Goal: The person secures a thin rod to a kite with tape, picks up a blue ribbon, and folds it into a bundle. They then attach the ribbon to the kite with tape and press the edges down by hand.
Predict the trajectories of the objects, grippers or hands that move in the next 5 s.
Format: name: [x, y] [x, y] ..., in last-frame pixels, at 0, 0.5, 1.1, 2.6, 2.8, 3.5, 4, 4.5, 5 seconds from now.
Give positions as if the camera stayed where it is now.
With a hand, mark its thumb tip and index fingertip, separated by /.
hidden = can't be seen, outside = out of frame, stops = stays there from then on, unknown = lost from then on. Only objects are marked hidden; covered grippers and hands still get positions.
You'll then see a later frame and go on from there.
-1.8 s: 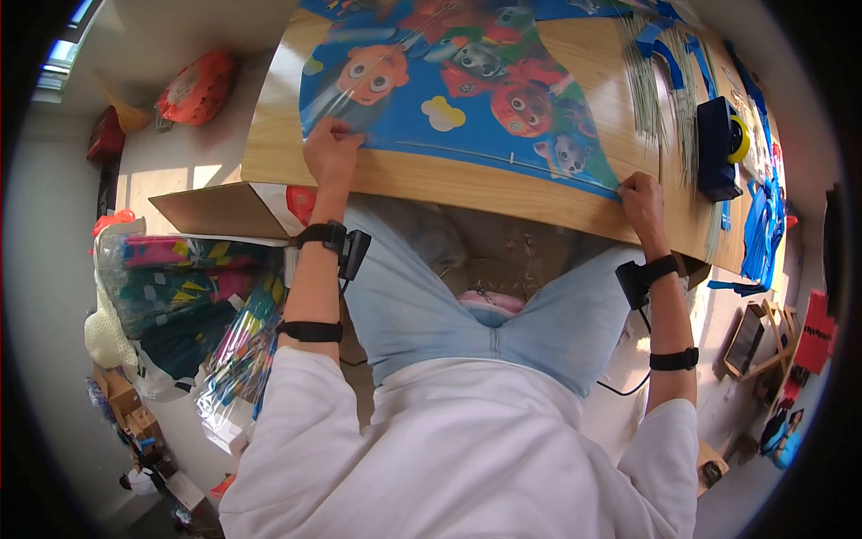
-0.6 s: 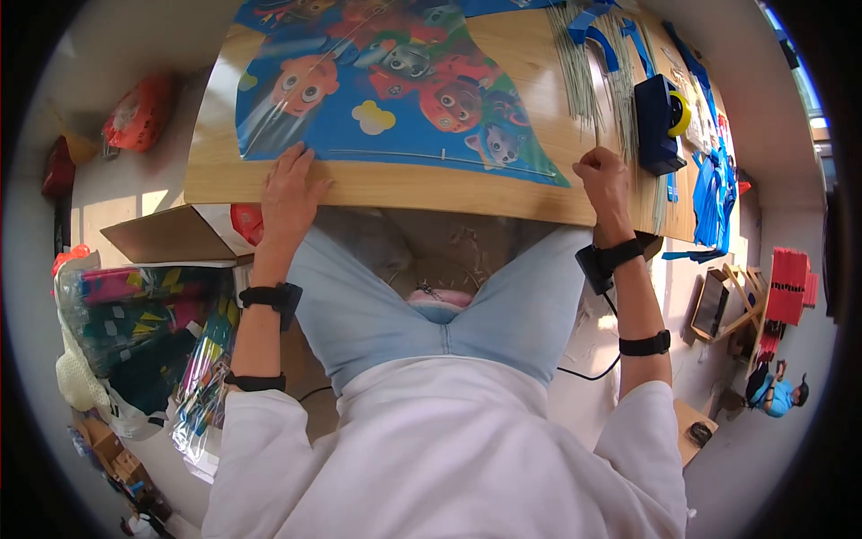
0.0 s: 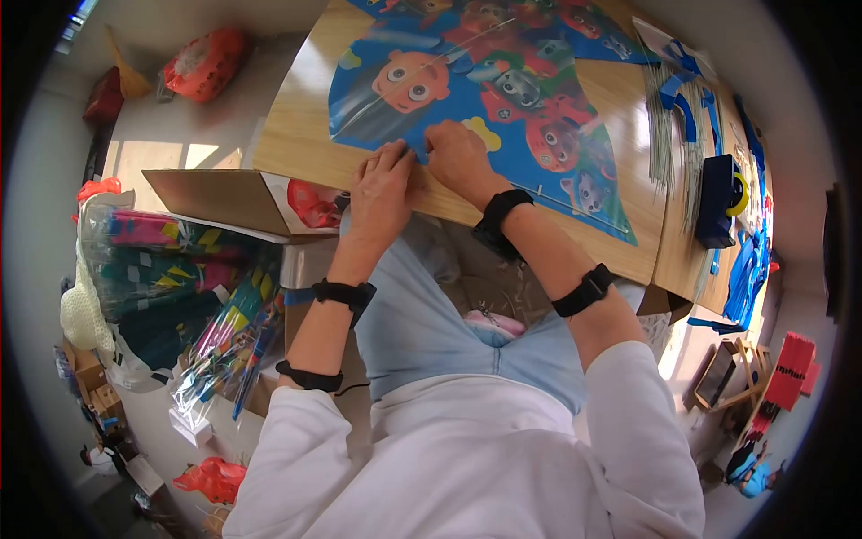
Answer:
thin pale rod: [536, 190] [500, 178] [532, 191] [535, 194] [538, 196] [525, 192] stops
left hand: [412, 186]/[411, 152] [418, 187]/[412, 154] [506, 219]/[511, 185] [534, 235]/[539, 201] stops
right hand: [433, 150]/[432, 146] [519, 178]/[517, 178] [566, 197]/[566, 194] [642, 239]/[642, 239] [646, 238]/[646, 237] [739, 233]/[734, 234] [728, 251]/[724, 247] [724, 247]/[720, 245] [717, 251]/[716, 249]

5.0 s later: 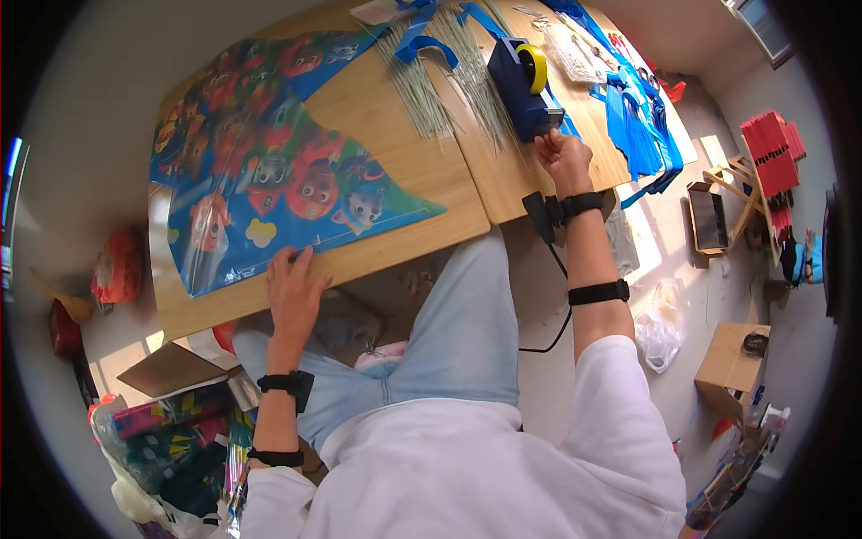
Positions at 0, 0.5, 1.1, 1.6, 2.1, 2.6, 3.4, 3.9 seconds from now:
piece of clear tape: [552, 132] [450, 168] [323, 232] [327, 238] stops
left hand: [324, 281]/[309, 252] [317, 286]/[300, 263] [341, 302]/[326, 284] [345, 295]/[329, 284] [358, 288]/[332, 270] [353, 292]/[334, 277] [357, 288]/[332, 266] [355, 289]/[331, 264]
right hand: [552, 133]/[552, 133] [440, 161]/[445, 161] [327, 230]/[324, 224] [325, 226]/[320, 222] [322, 221]/[321, 220] [319, 218]/[318, 217] [302, 199]/[302, 186] [327, 225]/[330, 215]

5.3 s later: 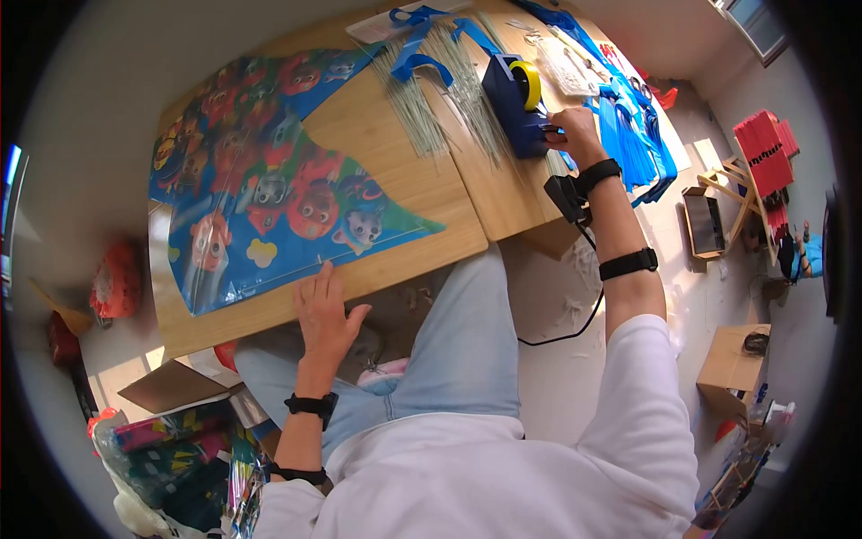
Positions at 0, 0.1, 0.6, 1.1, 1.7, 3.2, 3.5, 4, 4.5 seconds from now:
piece of clear tape: hidden hidden [547, 147] [542, 146] [403, 188] [308, 265] stops
left hand: [364, 310]/[339, 274] [363, 311]/[338, 275] [361, 311]/[340, 283] [360, 312]/[340, 285] [357, 315]/[337, 293] [339, 318]/[320, 308] [341, 315]/[321, 302] stops
right hand: [548, 112]/[548, 116] [551, 115]/[551, 121] [556, 144]/[548, 151] [550, 147]/[549, 145] [404, 178]/[407, 181] [313, 254]/[311, 251] [313, 254]/[310, 251] [296, 229]/[298, 216] [317, 255]/[324, 243]

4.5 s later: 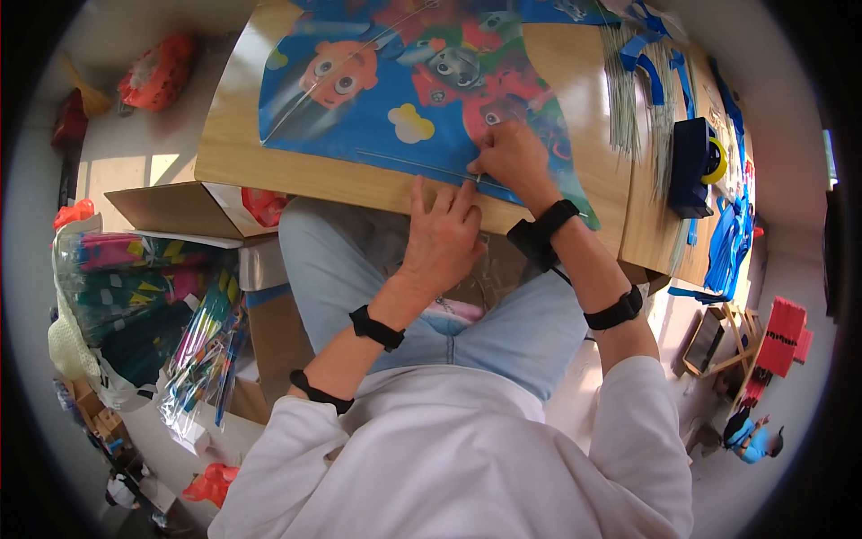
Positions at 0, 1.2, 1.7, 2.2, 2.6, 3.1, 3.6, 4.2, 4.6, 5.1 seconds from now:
cartoon-printed blue kite: [415, 84] [334, 158] [370, 49] [399, 79] [415, 76] stops
long blue ribbon: [635, 54] [635, 54] [635, 54] [635, 54] [631, 52] [634, 57] [553, 96] [543, 242] [565, 214] outside
left hand: [479, 247]/[472, 217] [245, 207]/[232, 190] [104, 95]/[109, 78] [245, 44]/[234, 48] [258, 46]/[252, 33] [435, 66]/[430, 62] [542, 207]/[533, 216] [406, 350]/[406, 338] [403, 259]/[397, 265] outside/[372, 8]
right hand: [478, 166]/[493, 160] [678, 367]/[696, 367] [714, 169]/[720, 146] [591, 98]/[590, 89] [651, 85]/[649, 72] [647, 78]/[643, 72] [569, 193]/[549, 195] [634, 155]/[619, 153] [572, 77]/[582, 86] outside

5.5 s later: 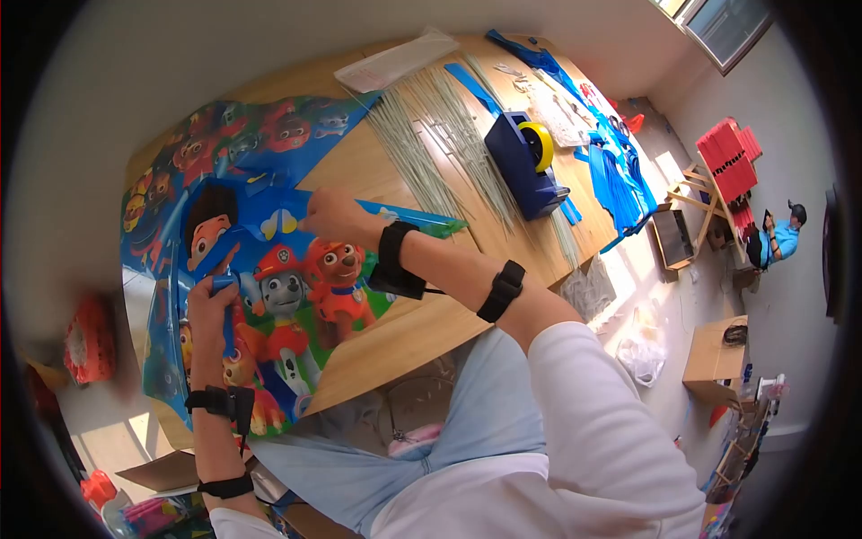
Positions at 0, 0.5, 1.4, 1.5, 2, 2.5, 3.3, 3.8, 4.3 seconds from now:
long blue ribbon: [226, 245] [212, 249] [203, 274] [206, 276] [219, 260] [212, 271] [223, 259] stops
bundle of blue ribbons: [614, 178] [614, 178] [607, 172] [607, 175] [612, 182] [599, 172] [613, 163] [684, 197] [568, 355]
left hand: [233, 285]/[232, 289] [233, 292]/[229, 291] [251, 326]/[244, 322] [257, 324]/[249, 320] [302, 307]/[295, 304] [304, 308]/[300, 306] [345, 287]/[342, 283] [644, 253]/[658, 182] [564, 405]/[556, 358]
right hand: [304, 227]/[316, 228] [480, 252]/[479, 257] [606, 164]/[611, 164] [609, 165]/[613, 166] [625, 185]/[626, 181] [610, 146]/[608, 142] [636, 143]/[638, 138] [699, 201]/[701, 176] [606, 350]/[598, 331]

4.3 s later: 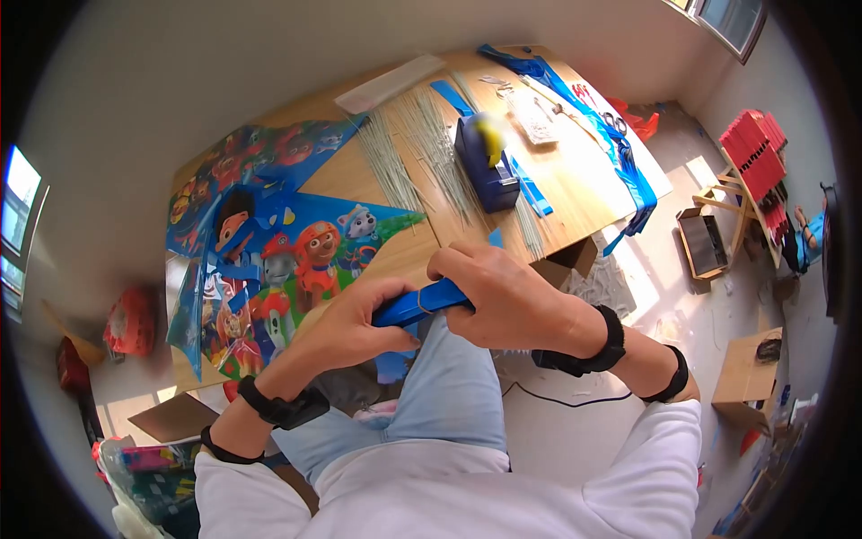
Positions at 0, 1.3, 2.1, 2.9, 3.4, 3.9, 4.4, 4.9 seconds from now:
bundle of blue ribbons: [424, 300] [207, 351] [201, 478] [243, 475] [240, 477] [249, 480] [255, 481] [245, 475]
left hand: [419, 349]/[423, 307] [221, 363]/[218, 344] [227, 487]/[216, 475] [253, 477]/[244, 466] [260, 466]/[269, 459] [269, 467]/[273, 461] [272, 468]/[275, 465] [274, 479]/[264, 482]
right hand: [463, 300]/[444, 276] [343, 334]/[352, 321] [254, 462]/[251, 452] [297, 465]/[292, 452] [285, 473]/[296, 459] [286, 462]/[286, 455] [278, 462]/[279, 455] [280, 462]/[279, 458]

